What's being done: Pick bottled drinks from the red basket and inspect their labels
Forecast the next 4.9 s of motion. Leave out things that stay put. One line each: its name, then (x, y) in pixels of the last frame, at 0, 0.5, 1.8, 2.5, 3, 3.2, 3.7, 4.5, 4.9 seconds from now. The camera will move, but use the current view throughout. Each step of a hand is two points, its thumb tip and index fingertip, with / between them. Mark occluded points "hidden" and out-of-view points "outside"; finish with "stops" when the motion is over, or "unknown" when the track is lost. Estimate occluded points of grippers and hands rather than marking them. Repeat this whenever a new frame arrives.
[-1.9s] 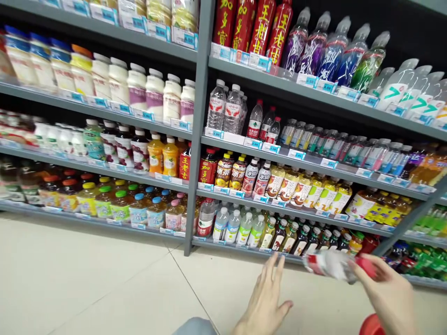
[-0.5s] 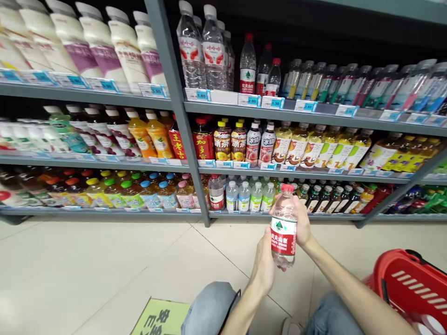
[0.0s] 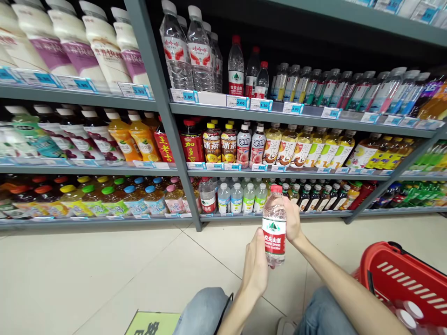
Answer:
left hand: (261, 229)/(273, 244) (261, 228)/(274, 245) (261, 228)/(274, 245) (261, 228)/(274, 245) (267, 230)/(275, 236) (278, 233)/(272, 228) (274, 238)/(258, 218) (285, 238)/(276, 228) (284, 240)/(276, 234)
right hand: (285, 197)/(270, 211) (284, 197)/(270, 212) (284, 196)/(269, 211) (284, 197)/(270, 211) (281, 193)/(268, 201) (274, 193)/(268, 193) (278, 191)/(271, 190) (286, 188)/(272, 196) (279, 192)/(269, 200)

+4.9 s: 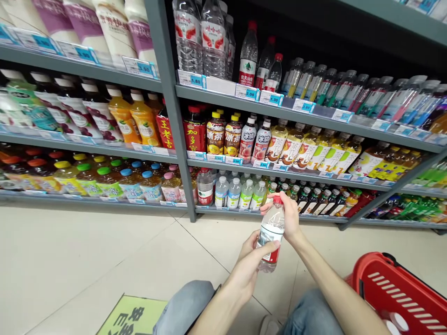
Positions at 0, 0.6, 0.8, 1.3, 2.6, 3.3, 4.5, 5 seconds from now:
small red-capped water bottle with red and white label: (271, 234) (271, 235) (271, 234) (275, 225) (273, 232) (270, 235) (271, 223) (269, 234)
left hand: (281, 242)/(273, 234) (282, 242)/(274, 233) (281, 240)/(274, 233) (284, 252)/(265, 225) (264, 240)/(282, 251) (260, 243)/(275, 254) (258, 235)/(264, 237) (259, 249)/(277, 257)
right hand: (280, 191)/(269, 198) (281, 191)/(270, 198) (281, 191)/(270, 197) (290, 187)/(281, 193) (282, 193)/(274, 193) (271, 201)/(269, 200) (276, 194)/(278, 197) (269, 202)/(271, 199)

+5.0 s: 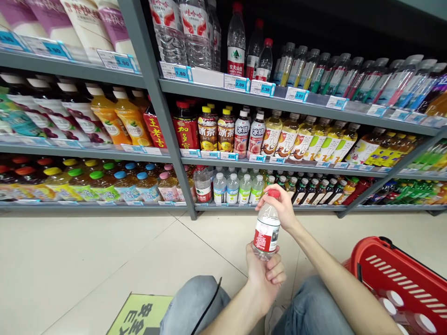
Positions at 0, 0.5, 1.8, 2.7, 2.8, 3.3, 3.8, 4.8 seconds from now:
small red-capped water bottle with red and white label: (267, 227) (266, 228) (271, 218) (271, 224) (272, 230) (272, 234) (272, 234) (272, 218)
left hand: (258, 242)/(276, 249) (258, 242)/(275, 249) (273, 239)/(267, 227) (261, 233)/(276, 239) (263, 240)/(278, 248) (266, 244)/(280, 253) (264, 244)/(280, 254) (279, 231)/(265, 218)
right hand: (264, 196)/(267, 192) (263, 196)/(267, 192) (273, 190)/(274, 187) (271, 193)/(271, 188) (269, 197)/(267, 191) (267, 198)/(267, 195) (268, 198)/(267, 195) (283, 186)/(282, 184)

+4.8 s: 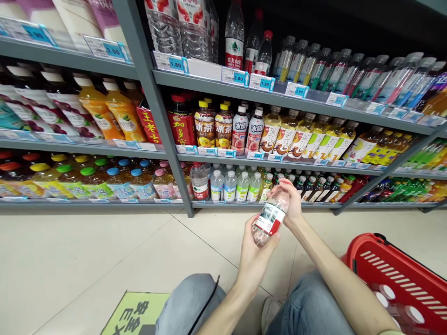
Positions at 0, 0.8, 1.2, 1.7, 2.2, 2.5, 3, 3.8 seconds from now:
small red-capped water bottle with red and white label: (270, 215) (270, 225) (270, 227) (271, 226) (276, 220) (274, 218) (268, 217) (281, 225)
left hand: (277, 228)/(263, 215) (258, 228)/(277, 239) (259, 232)/(275, 247) (259, 230)/(276, 244) (261, 224)/(275, 232) (277, 234)/(266, 227) (264, 236)/(266, 222) (295, 264)/(304, 262)
right hand: (281, 183)/(281, 181) (279, 186)/(276, 183) (277, 187)/(274, 186) (278, 186)/(275, 185) (282, 183)/(278, 182) (282, 181)/(276, 180) (274, 183)/(265, 186) (272, 190)/(264, 188)

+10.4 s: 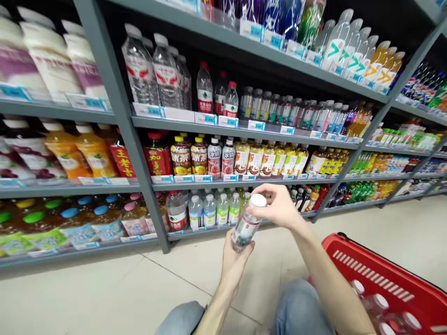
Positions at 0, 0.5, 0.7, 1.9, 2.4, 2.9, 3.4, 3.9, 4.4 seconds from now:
white-capped bottle with teal and white label: (247, 223) (249, 241) (250, 234) (237, 228) (236, 235) (237, 231) (237, 231) (241, 229) (241, 229)
right hand: (249, 210)/(252, 198) (235, 214)/(237, 211) (248, 198)/(242, 198) (241, 202)/(231, 208) unknown

